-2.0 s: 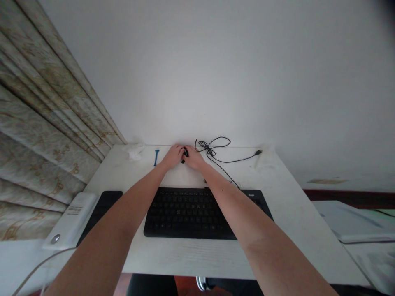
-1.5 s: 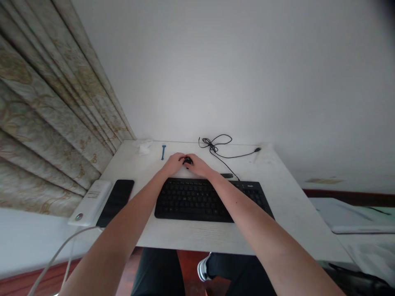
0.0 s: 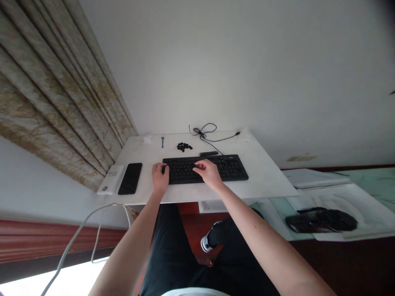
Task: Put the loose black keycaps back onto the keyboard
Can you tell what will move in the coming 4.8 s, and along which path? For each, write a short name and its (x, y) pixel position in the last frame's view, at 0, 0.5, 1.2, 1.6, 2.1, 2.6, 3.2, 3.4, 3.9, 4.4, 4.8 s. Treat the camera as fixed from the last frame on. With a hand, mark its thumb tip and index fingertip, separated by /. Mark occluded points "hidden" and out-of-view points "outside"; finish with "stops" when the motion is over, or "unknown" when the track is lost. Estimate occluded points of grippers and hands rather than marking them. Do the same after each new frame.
small black keycap: (195, 166) (201, 168) (201, 167) (205, 170) (214, 172) (211, 171) (232, 160) (234, 156) (227, 159) stops
left hand: (165, 167)/(166, 167) (174, 176)/(175, 173) (180, 180)/(182, 175) (188, 181)/(189, 175) (208, 178)/(209, 169) stops
right hand: (193, 169)/(194, 166) (199, 171)/(198, 167) (200, 171)/(200, 166) (203, 172)/(205, 170) (213, 173)/(212, 171) (211, 172)/(208, 169) (230, 161)/(231, 161) (232, 157)/(233, 157) (226, 162)/(227, 161) stops

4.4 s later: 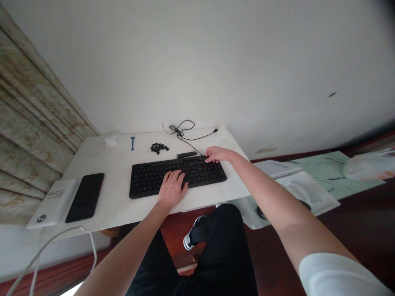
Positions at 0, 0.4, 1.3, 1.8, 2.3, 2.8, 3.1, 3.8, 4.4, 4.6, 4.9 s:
small black keycap: hidden hidden hidden hidden (157, 151) (148, 180) (157, 185) (167, 190) (198, 156) (196, 157) (196, 159)
left hand: (186, 183)/(186, 175) (186, 183)/(186, 175) (168, 159)/(167, 154) (159, 153)/(161, 154) (159, 152)/(158, 150) (147, 180)/(147, 178) (155, 187)/(156, 182) (152, 187)/(154, 186) (166, 191)/(165, 182) stops
right hand: (204, 164)/(206, 159) (205, 166)/(207, 159) (218, 162)/(217, 165) (220, 162)/(217, 164) (220, 162)/(219, 164) (203, 168)/(204, 168) (161, 191)/(157, 181) (164, 194)/(170, 194) (196, 158)/(198, 158) (195, 160)/(196, 160) (196, 161)/(196, 161)

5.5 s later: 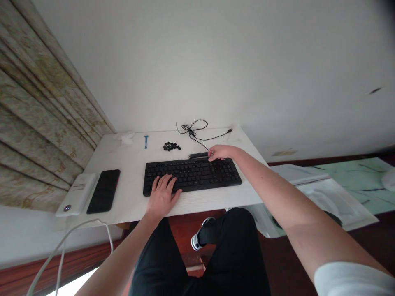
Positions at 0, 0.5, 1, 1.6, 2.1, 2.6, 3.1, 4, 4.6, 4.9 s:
small black keycap: hidden hidden hidden hidden hidden (175, 170) (181, 189) (222, 166) stops
left hand: (180, 192)/(178, 180) (179, 190)/(177, 180) (174, 163)/(174, 157) (181, 150)/(181, 149) (180, 143)/(180, 148) (172, 165)/(180, 173) (182, 190)/(185, 196) (180, 190)/(178, 179) stops
right hand: (209, 163)/(209, 159) (210, 158)/(210, 158) (236, 164)/(233, 166) (237, 163)/(233, 167) (238, 163)/(234, 167) (234, 163)/(232, 166) (182, 194)/(181, 189) (222, 167)/(221, 168) (220, 169)/(221, 163) (221, 171)/(224, 166)

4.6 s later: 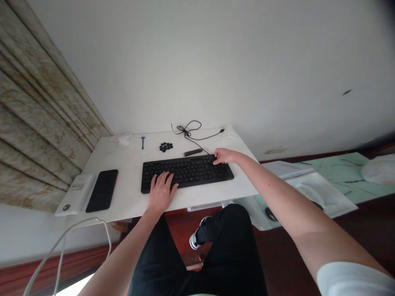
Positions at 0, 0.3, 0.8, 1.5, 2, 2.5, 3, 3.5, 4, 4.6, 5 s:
small black keycap: hidden hidden hidden (165, 147) (176, 162) (183, 183) (189, 182) (176, 168) stops
left hand: (176, 185)/(174, 175) (176, 184)/(174, 176) (165, 161)/(166, 158) (167, 152)/(167, 152) (173, 159)/(178, 160) (183, 183)/(183, 179) (168, 184)/(167, 177) (173, 186)/(170, 176) stops
right hand: (214, 166)/(214, 160) (214, 167)/(217, 162) (235, 159)/(234, 167) (231, 158)/(231, 168) (231, 159)/(231, 168) (184, 191)/(182, 185) (186, 184)/(189, 183) (175, 169)/(175, 170) (175, 169)/(175, 170) (174, 170)/(179, 168) (175, 166)/(181, 168)

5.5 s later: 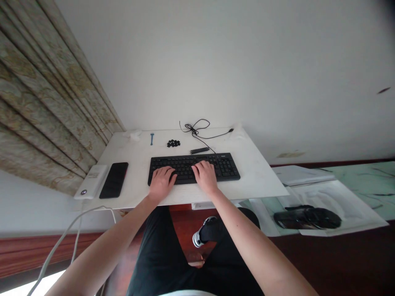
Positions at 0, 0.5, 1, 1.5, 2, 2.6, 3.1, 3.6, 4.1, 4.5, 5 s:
small black keycap: hidden (170, 145) (169, 142) (170, 162) (176, 170) (180, 182) (172, 165) (162, 160) (162, 160) (163, 160) hidden
left hand: (174, 175)/(175, 170) (172, 148)/(172, 145) (170, 144)/(171, 142) (168, 163)/(167, 160) (173, 172)/(172, 168) (181, 182)/(178, 178) (154, 175)/(152, 169) stops
right hand: (193, 167)/(195, 170) (194, 167)/(195, 169) (194, 166)/(195, 169) (194, 166)/(195, 168) (185, 172)/(182, 169) (180, 184)/(181, 184) (171, 166)/(170, 168) (162, 161)/(161, 162) (161, 162)/(161, 159) (160, 163)/(160, 159) (194, 161)/(194, 163)

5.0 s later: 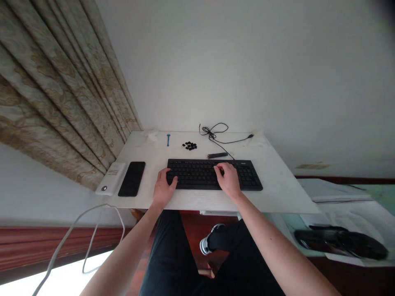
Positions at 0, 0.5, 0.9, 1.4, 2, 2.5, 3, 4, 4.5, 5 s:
small black keycap: hidden hidden (191, 146) (191, 148) (199, 178) (210, 175) (204, 169) (204, 169) (205, 171) hidden
left hand: (174, 178)/(171, 170) (187, 152)/(188, 149) (192, 149)/(191, 149) (191, 149)/(192, 149) (198, 179)/(199, 181) (193, 183)/(194, 182) (195, 184)/(194, 176) stops
right hand: (215, 166)/(214, 168) (216, 172)/(216, 174) (216, 172)/(216, 174) (216, 172)/(216, 174) (202, 183)/(199, 177) (208, 176)/(207, 176) (204, 171)/(203, 171) (203, 172)/(204, 170) (203, 173)/(207, 170) (218, 167)/(219, 170)

